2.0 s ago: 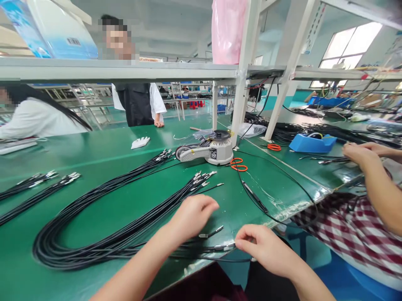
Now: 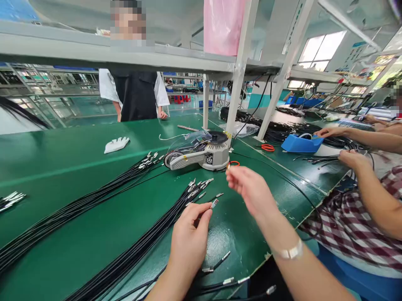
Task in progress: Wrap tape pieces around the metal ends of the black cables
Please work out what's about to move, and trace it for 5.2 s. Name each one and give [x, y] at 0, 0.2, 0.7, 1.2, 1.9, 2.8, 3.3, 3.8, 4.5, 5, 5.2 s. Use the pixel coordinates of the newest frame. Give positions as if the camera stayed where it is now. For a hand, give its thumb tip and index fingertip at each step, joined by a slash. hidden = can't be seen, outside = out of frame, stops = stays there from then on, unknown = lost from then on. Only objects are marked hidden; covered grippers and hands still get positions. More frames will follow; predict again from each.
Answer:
black cable with metal ends: [214, 203] [218, 205] [223, 209] [223, 207] [221, 206] [223, 208] [224, 208] [225, 210] stops
yellow tape piece: [229, 166] [224, 213] [224, 214] [223, 212] [219, 209] [220, 212] [223, 213] [224, 213] [226, 216] stops
left hand: [209, 210]/[213, 208] [214, 214]/[214, 210] [215, 222]/[223, 221] [215, 221]/[225, 214] [216, 217]/[216, 216] [220, 215]/[220, 223] [223, 217]/[221, 220] [221, 219]/[223, 220] [222, 224]/[226, 220] [219, 224]/[222, 217] [220, 225]/[226, 224]
right hand: [230, 168]/[227, 171] [230, 222]/[223, 218] [228, 220]/[222, 217] [226, 217]/[221, 216] [225, 215]/[219, 217] [226, 213]/[222, 221] [227, 217]/[222, 221] [240, 220]/[229, 212] [233, 223]/[231, 224] stops

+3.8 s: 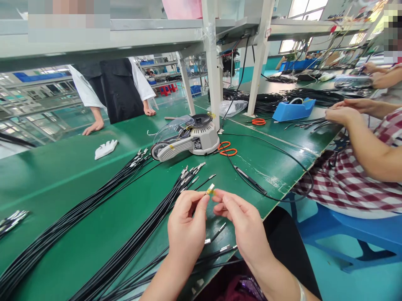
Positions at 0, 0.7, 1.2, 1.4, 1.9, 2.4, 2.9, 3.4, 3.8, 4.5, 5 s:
black cable with metal ends: [210, 189] [212, 190] [211, 190] [211, 190] [211, 190] [210, 188] [210, 188] [209, 188] [208, 189] [212, 213] [227, 206]
yellow tape piece: [210, 192] [210, 194] [212, 196] [210, 195] [211, 194] [208, 191] [208, 192] [208, 192] [207, 193] [211, 216] [227, 207]
left hand: [207, 198]/[209, 198] [208, 202]/[211, 198] [206, 203]/[207, 196] [206, 204]/[211, 202] [205, 203]/[212, 196] [206, 198]/[207, 199] [210, 197]/[209, 200] [208, 196]/[209, 202] [208, 196]/[209, 203] [211, 219]/[208, 233] [229, 215]/[228, 216]
right hand: [226, 195]/[216, 191] [217, 199]/[216, 200] [215, 200]/[215, 201] [214, 199]/[214, 202] [213, 197]/[213, 201] [214, 196]/[213, 200] [214, 194]/[213, 200] [214, 194]/[212, 201] [213, 194]/[212, 200] [211, 212]/[211, 215] [232, 204]/[233, 207]

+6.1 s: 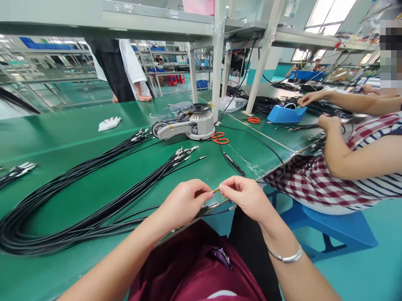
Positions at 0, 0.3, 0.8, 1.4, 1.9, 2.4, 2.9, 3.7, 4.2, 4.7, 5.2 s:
black cable with metal ends: [215, 191] [216, 192] [222, 210] hidden hidden hidden hidden hidden hidden hidden hidden
black cable with metal ends: [202, 157] [202, 157] [202, 157] [203, 158] [195, 161] [188, 159] [189, 153] [207, 167] [206, 165] [205, 163] [203, 163]
yellow tape piece: hidden hidden hidden hidden hidden [186, 111] [189, 118] [207, 169] [205, 166] [204, 165] [202, 165]
left hand: [211, 194]/[213, 199] [214, 192]/[214, 200] [203, 182]/[207, 186] [199, 158]/[202, 160] [194, 165]/[200, 165] [184, 163]/[188, 160] [183, 161]/[187, 157] [202, 174]/[205, 172] [199, 173]/[206, 168] [198, 173]/[206, 165] [199, 170]/[202, 172]
right hand: [220, 187]/[220, 190] [219, 189]/[219, 193] [227, 209]/[227, 214] [230, 171]/[226, 175] [196, 154]/[199, 160] [187, 109]/[185, 113] [188, 119]/[189, 121] [207, 168]/[207, 175] [206, 167]/[205, 174] stops

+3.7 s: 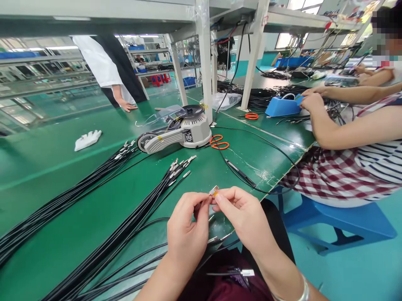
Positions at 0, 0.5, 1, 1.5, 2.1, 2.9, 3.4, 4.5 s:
black cable with metal ends: [214, 191] [212, 190] [211, 187] [207, 186] [208, 189] [209, 192] [208, 229] [231, 209]
yellow tape piece: [215, 195] [212, 192] [210, 190] [207, 190] [207, 192] [207, 194] [208, 229] hidden
left hand: [208, 203]/[212, 200] [205, 203]/[215, 198] [204, 202]/[212, 191] [204, 198]/[207, 199] [205, 194]/[209, 204] [204, 198]/[204, 218] [203, 232]/[199, 250] [229, 219]/[234, 212]
right hand: [215, 196]/[216, 203] [213, 194]/[213, 203] [211, 193]/[211, 201] [211, 194]/[210, 200] [212, 193]/[210, 201] [211, 197]/[209, 204] [210, 232]/[204, 228] [235, 211]/[233, 211]

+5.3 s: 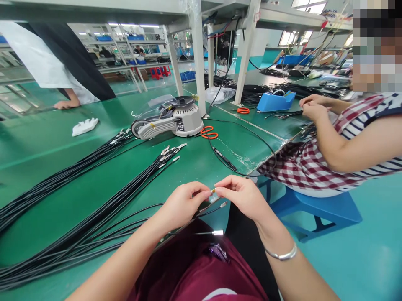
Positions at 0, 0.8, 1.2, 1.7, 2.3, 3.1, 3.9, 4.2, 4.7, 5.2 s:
yellow tape piece: hidden hidden hidden hidden [196, 111] [183, 161] [179, 169] [178, 168] stops
left hand: [210, 192]/[212, 200] [214, 192]/[213, 205] [216, 196]/[217, 207] [170, 163]/[171, 165] [168, 168]/[173, 173] [170, 170]/[175, 167] [171, 174]/[176, 173] [172, 173]/[178, 169] [175, 170]/[173, 169] [174, 168]/[175, 171]
right hand: [216, 190]/[216, 189] [218, 190]/[218, 193] [217, 194]/[219, 198] [225, 182]/[224, 189] [197, 106]/[197, 110] [188, 162]/[186, 163] [183, 176]/[179, 171] [181, 174]/[177, 170] [180, 169]/[178, 169] [181, 167]/[179, 170]

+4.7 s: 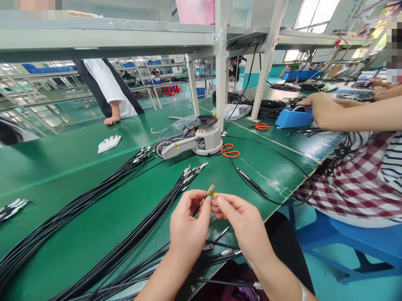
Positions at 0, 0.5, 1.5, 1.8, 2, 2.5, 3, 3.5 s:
black cable with metal ends: [211, 190] [212, 189] [212, 195] [215, 222] [215, 219] [225, 206] [228, 207] [229, 210]
yellow tape piece: [214, 196] [212, 193] [211, 199] [215, 223] [214, 221] [225, 206] [228, 207] hidden
left hand: [211, 199]/[208, 197] [211, 196]/[210, 199] [212, 201]/[211, 212] [213, 224]/[214, 237] [214, 224]/[216, 233] [223, 217]/[220, 220] [229, 212]/[229, 217] [234, 214]/[233, 219]
right hand: [218, 198]/[213, 197] [217, 196]/[213, 197] [214, 200]/[213, 205] [214, 223]/[213, 217] [219, 217]/[215, 217] [230, 204]/[229, 203] [231, 205]/[232, 209] [233, 210]/[231, 215]

